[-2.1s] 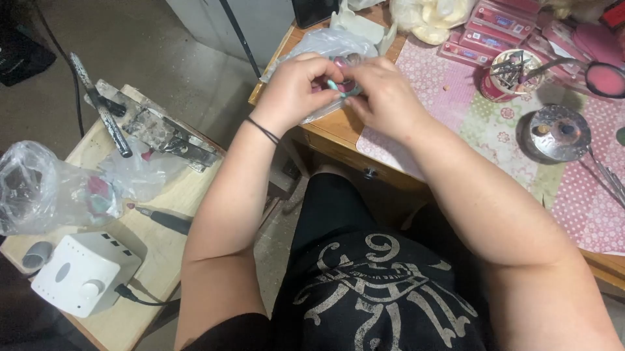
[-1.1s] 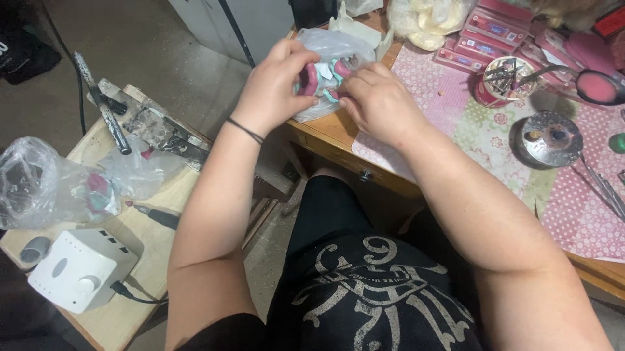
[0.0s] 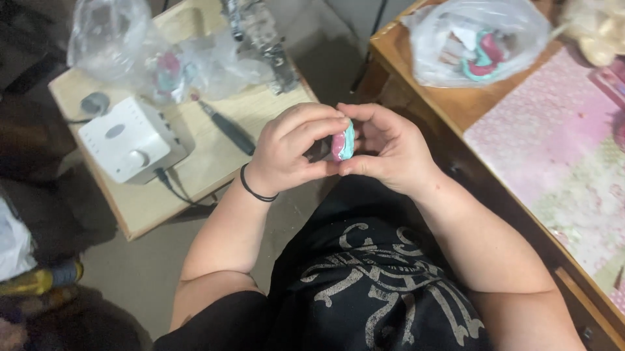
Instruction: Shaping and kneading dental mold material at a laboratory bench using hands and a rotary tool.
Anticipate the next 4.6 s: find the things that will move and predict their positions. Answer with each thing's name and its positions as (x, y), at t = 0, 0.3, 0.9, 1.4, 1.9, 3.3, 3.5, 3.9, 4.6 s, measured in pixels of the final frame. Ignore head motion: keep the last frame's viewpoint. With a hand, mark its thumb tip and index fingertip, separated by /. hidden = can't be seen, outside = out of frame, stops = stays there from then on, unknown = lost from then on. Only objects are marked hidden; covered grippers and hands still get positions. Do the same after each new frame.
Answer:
pink dental tray: (338, 142) (307, 142) (298, 142) (322, 130) (328, 137) (348, 141) (348, 141) (348, 141) (385, 137)
teal dental mold: (348, 140) (319, 143) (308, 144) (332, 128) (338, 135) (357, 147) (357, 147) (358, 146) (460, 119)
left hand: (352, 164)/(348, 123) (310, 163)/(298, 121) (296, 147)/(287, 136) (282, 138)/(275, 123) (320, 152)/(319, 129) (340, 158)/(338, 133) (338, 159)/(335, 138) (338, 156)/(333, 140) (358, 138)/(356, 115)
right hand: (334, 174)/(339, 111) (304, 165)/(315, 112) (301, 153)/(301, 120) (317, 151)/(333, 106) (329, 148)/(333, 125) (337, 169)/(365, 120) (336, 169)/(365, 121) (338, 167)/(369, 124) (476, 137)/(455, 89)

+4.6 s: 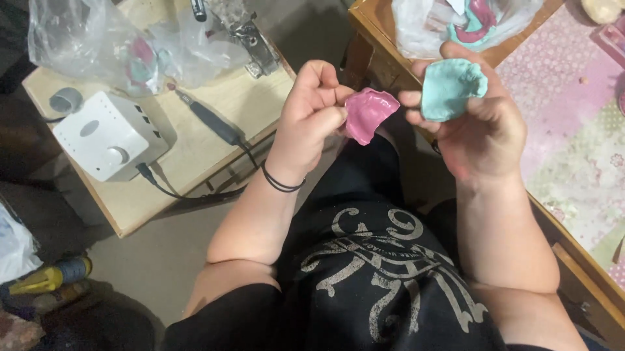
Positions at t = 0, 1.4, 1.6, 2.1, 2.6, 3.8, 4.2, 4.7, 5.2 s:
pink dental tray: (368, 113) (185, 153) (182, 150) (191, 143) (192, 141) (249, 151) (261, 155) stops
teal dental mold: (451, 89) (240, 99) (247, 93) stops
grey rotary handpiece with pink bit: (208, 117) (208, 117) (194, 109) (227, 122) (285, 127) (294, 123) (289, 149) (296, 140) (294, 140)
left hand: (339, 115)/(334, 90) (184, 150)/(181, 163) (183, 148)/(168, 153) (173, 149)/(175, 135) (172, 142)/(173, 138) (253, 148)/(241, 127) (264, 150)/(254, 133) (268, 149)/(260, 133) (268, 150)/(260, 132)
right hand: (467, 108)/(446, 53) (244, 98)/(235, 78) (208, 128)/(206, 117) (240, 143)/(226, 129) (268, 142)/(279, 147) (275, 138)/(274, 127) (269, 153)/(279, 163) (278, 156)/(289, 158) (278, 154)/(277, 154)

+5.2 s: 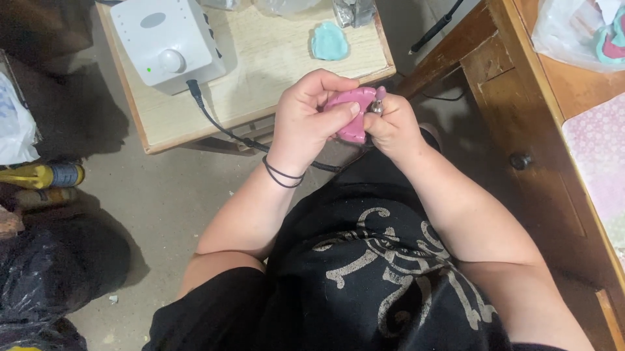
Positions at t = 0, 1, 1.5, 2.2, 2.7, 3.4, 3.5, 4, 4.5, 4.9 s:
pink dental tray: (352, 112) (351, 115) (342, 103) (355, 105) (356, 105) (360, 109) (360, 109) (356, 105) (359, 107) (361, 107)
grey rotary handpiece with pink bit: (376, 107) (374, 110) (385, 116) (385, 117) (389, 118) (385, 117) (384, 117) (397, 109) (388, 121) (390, 121)
left hand: (358, 106)/(358, 84) (358, 108)/(358, 86) (345, 93)/(333, 76) (358, 92)/(346, 85) (356, 93)/(347, 85) (361, 98)/(354, 89) (361, 99)/(356, 89) (358, 99)/(352, 89) (359, 97)/(355, 91) (361, 96)/(358, 92)
right hand: (359, 115)/(352, 116) (352, 123)/(355, 129) (361, 117)/(375, 123) (362, 128)/(384, 130) (363, 126)/(384, 130) (358, 125)/(368, 137) (363, 125)/(369, 137) (382, 119)/(389, 124) (361, 122)/(357, 128) (360, 123)/(366, 129)

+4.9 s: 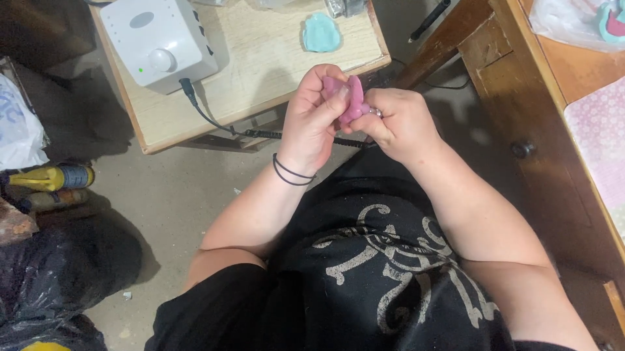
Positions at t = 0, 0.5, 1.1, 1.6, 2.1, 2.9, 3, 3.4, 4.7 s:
left hand: (347, 88)/(344, 83) (348, 85)/(343, 84) (352, 83)/(348, 81) (353, 97)/(339, 88) (356, 98)/(343, 91) (358, 96)/(346, 90) (358, 94)/(347, 90) (360, 99)/(352, 92) (349, 105)/(356, 98)
right hand: (349, 115)/(357, 121) (352, 113)/(371, 116) (355, 114)/(357, 120) (351, 118)/(387, 122) (353, 122)/(396, 121) (353, 123)/(395, 121) (353, 123)/(396, 123) (353, 126)/(397, 123) (357, 131)/(392, 120)

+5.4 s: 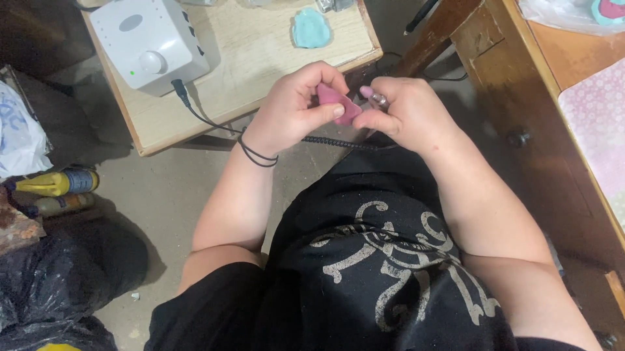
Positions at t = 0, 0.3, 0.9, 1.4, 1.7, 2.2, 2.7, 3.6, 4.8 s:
pink dental tray: (338, 102) (340, 104) (334, 109) (338, 105) (341, 101) (343, 101) (346, 106) (348, 114) (349, 114)
grey rotary handpiece with pink bit: (380, 100) (381, 103) (375, 113) (380, 109) (383, 105) (384, 103) (381, 113) (380, 120) (388, 110)
left hand: (342, 109)/(345, 96) (351, 109)/(348, 101) (346, 105)/(337, 104) (350, 96)/(338, 99) (352, 95)/(340, 97) (355, 95)/(343, 95) (359, 99)/(350, 101) (360, 111)/(361, 112) (356, 104)/(356, 111)
right hand: (355, 120)/(388, 113) (352, 115)/(377, 113) (346, 122)/(376, 117) (351, 113)/(381, 116) (354, 104)/(379, 113) (356, 103)/(382, 112) (353, 118)/(382, 123) (344, 137)/(380, 129) (353, 126)/(391, 122)

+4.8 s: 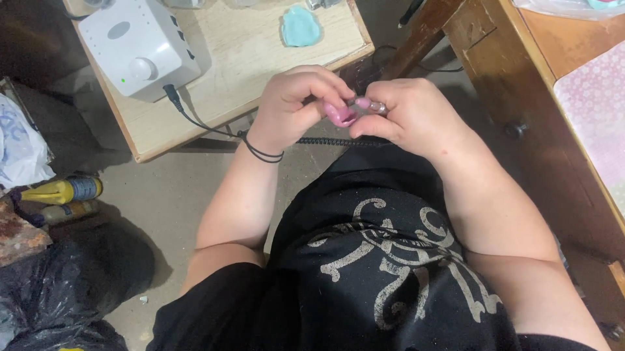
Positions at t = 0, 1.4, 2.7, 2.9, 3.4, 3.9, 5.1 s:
pink dental tray: (338, 113) (335, 116) (331, 111) (332, 115) (346, 123) (348, 107) (337, 114)
grey rotary handpiece with pink bit: (379, 107) (370, 124) (379, 111) (376, 116) (367, 124) (371, 121) (432, 96)
left hand: (345, 102)/(344, 110) (334, 112)/(344, 108) (332, 96)/(334, 104) (322, 97)/(342, 101) (352, 107)/(355, 105) (353, 116)/(351, 99) (355, 125)/(355, 93)
right hand: (344, 125)/(383, 119) (338, 141)/(375, 127) (350, 134)/(387, 116) (348, 139)/(377, 113) (341, 144)/(379, 125) (338, 142)/(388, 124) (344, 150)/(397, 113)

